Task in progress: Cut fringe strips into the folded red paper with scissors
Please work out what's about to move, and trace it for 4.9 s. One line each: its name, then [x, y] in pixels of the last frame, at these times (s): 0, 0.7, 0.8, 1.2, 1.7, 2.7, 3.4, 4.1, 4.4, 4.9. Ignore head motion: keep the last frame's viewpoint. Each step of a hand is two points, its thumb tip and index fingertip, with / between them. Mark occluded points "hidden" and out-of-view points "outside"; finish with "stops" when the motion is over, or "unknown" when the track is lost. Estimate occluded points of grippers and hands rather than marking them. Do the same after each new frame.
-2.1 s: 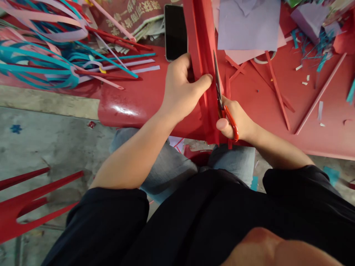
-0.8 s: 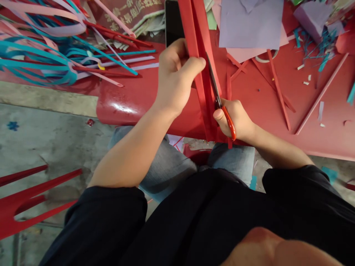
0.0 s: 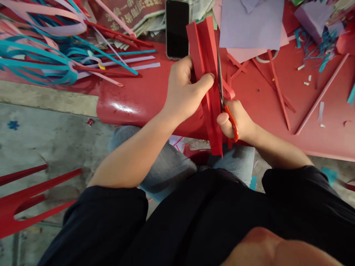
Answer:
folded red paper: [208, 83] [206, 82] [204, 84] [200, 80] [209, 98] [207, 103] [206, 99] [210, 107] [210, 106] [210, 104]
scissors with red and yellow handles: [222, 102] [221, 100] [221, 101] hidden hidden hidden [220, 103] [223, 98] [224, 98] [227, 94]
left hand: [212, 75]/[208, 80] [209, 75]/[206, 82] [210, 73]/[207, 84] [203, 52]/[198, 68] [209, 73]/[201, 81] [207, 76]/[201, 84] [208, 72]/[197, 82] [215, 80]/[202, 87] [212, 80]/[201, 86] [214, 75]/[202, 80]

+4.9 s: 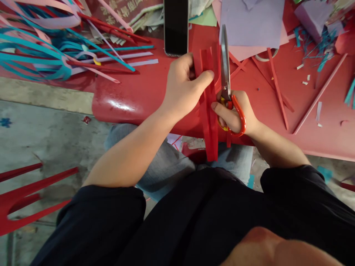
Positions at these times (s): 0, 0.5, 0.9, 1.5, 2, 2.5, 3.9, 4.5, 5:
folded red paper: [209, 102] [217, 86] [207, 55] [217, 77] [227, 54] [221, 64] [206, 48] [141, 17] [162, 28]
scissors with red and yellow handles: [226, 92] [237, 84] [240, 82] [240, 82] [247, 76] [248, 73] [245, 70] [216, 105] [216, 101]
left hand: [213, 72]/[201, 77] [219, 90]/[212, 89] [216, 72]/[208, 72] [225, 103]/[216, 102] [237, 122]/[219, 99] [227, 95]/[212, 92] [219, 89]/[215, 90] [145, 17]/[141, 23] [177, 43]/[166, 34]
right hand: [206, 105]/[222, 112] [214, 91]/[228, 99] [213, 103]/[223, 100] [231, 91]/[239, 115] [228, 85]/[230, 98] [228, 81]/[231, 86] [228, 74]/[228, 87] [215, 124]/[206, 117] [210, 121]/[209, 116]

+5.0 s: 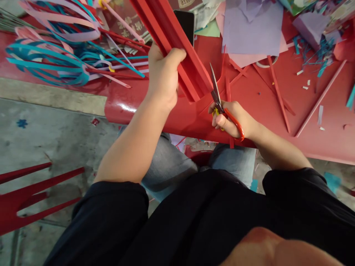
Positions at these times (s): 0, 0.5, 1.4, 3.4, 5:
folded red paper: [172, 41] [176, 43] [181, 48] [199, 55] [202, 57]
scissors with red and yellow handles: [219, 104] [219, 102] [219, 103] [225, 103] [226, 101]
left hand: [184, 53]/[175, 45] [188, 55]/[179, 46] [193, 55]/[185, 44] [219, 83]/[214, 72] [220, 89]/[217, 81]
right hand: [213, 122]/[212, 118] [219, 109]/[216, 120] [222, 125]/[219, 122] [220, 112]/[218, 121] [222, 110]/[224, 120]

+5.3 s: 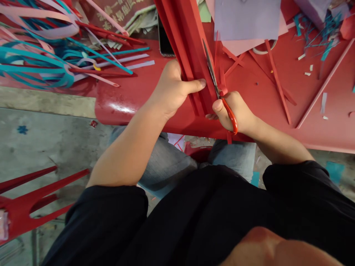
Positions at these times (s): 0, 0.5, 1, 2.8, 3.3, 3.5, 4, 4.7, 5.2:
folded red paper: [187, 46] [189, 45] [196, 48] [179, 57] [180, 58] [180, 58] [178, 55] [181, 56] [189, 66]
scissors with red and yellow handles: [219, 95] [220, 94] [221, 94] [216, 102] [216, 104] [216, 104] [216, 103] [217, 106] [216, 102]
left hand: [211, 81]/[209, 73] [213, 83]/[208, 74] [219, 94]/[214, 86] [190, 69]/[183, 50] [190, 80]/[191, 62] [190, 80]/[191, 62] [189, 80]/[190, 58] [192, 83]/[195, 70] [197, 85]/[203, 77]

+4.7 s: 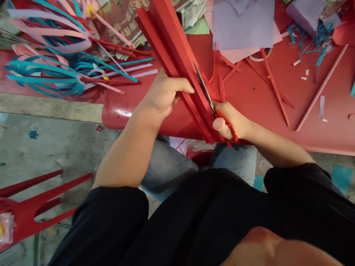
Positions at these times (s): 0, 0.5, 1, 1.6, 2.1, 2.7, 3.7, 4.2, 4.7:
folded red paper: [180, 66] [188, 74] [188, 75] [188, 76] [196, 84] [199, 87] [201, 92] [202, 95] [197, 97]
scissors with red and yellow handles: [214, 110] [214, 107] [214, 107] [214, 107] [216, 105] [217, 101] [217, 98] [216, 98] [214, 103]
left hand: [191, 89]/[193, 78] [196, 91]/[201, 84] [196, 90]/[201, 85] [196, 91]/[199, 85] [206, 101]/[208, 94] [206, 100]/[209, 94] [208, 108]/[209, 102] [213, 107]/[212, 104] [192, 57]/[183, 66]
right hand: [214, 126]/[216, 119] [208, 115]/[221, 119] [205, 117]/[220, 119] [206, 117]/[221, 119] [216, 119]/[214, 117] [213, 108]/[222, 116] [216, 108]/[220, 115] [210, 106]/[222, 114] [209, 112]/[220, 116]

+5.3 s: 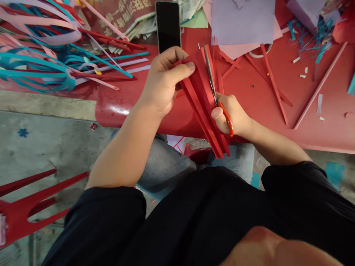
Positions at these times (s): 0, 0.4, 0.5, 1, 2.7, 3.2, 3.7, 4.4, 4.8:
folded red paper: [202, 102] [203, 102] [201, 103] [196, 104] hidden [266, 35] [169, 27] [179, 37] [181, 40]
scissors with red and yellow handles: [216, 100] [217, 97] [216, 94] [217, 92] hidden [225, 52] [228, 58] [220, 71] [222, 78]
left hand: [200, 67]/[185, 70] [197, 64]/[184, 70] [196, 65]/[184, 71] [186, 53]/[180, 61] unknown
right hand: [210, 113]/[219, 112] [210, 103]/[224, 112] [211, 99]/[224, 111] [199, 106]/[212, 110] unknown

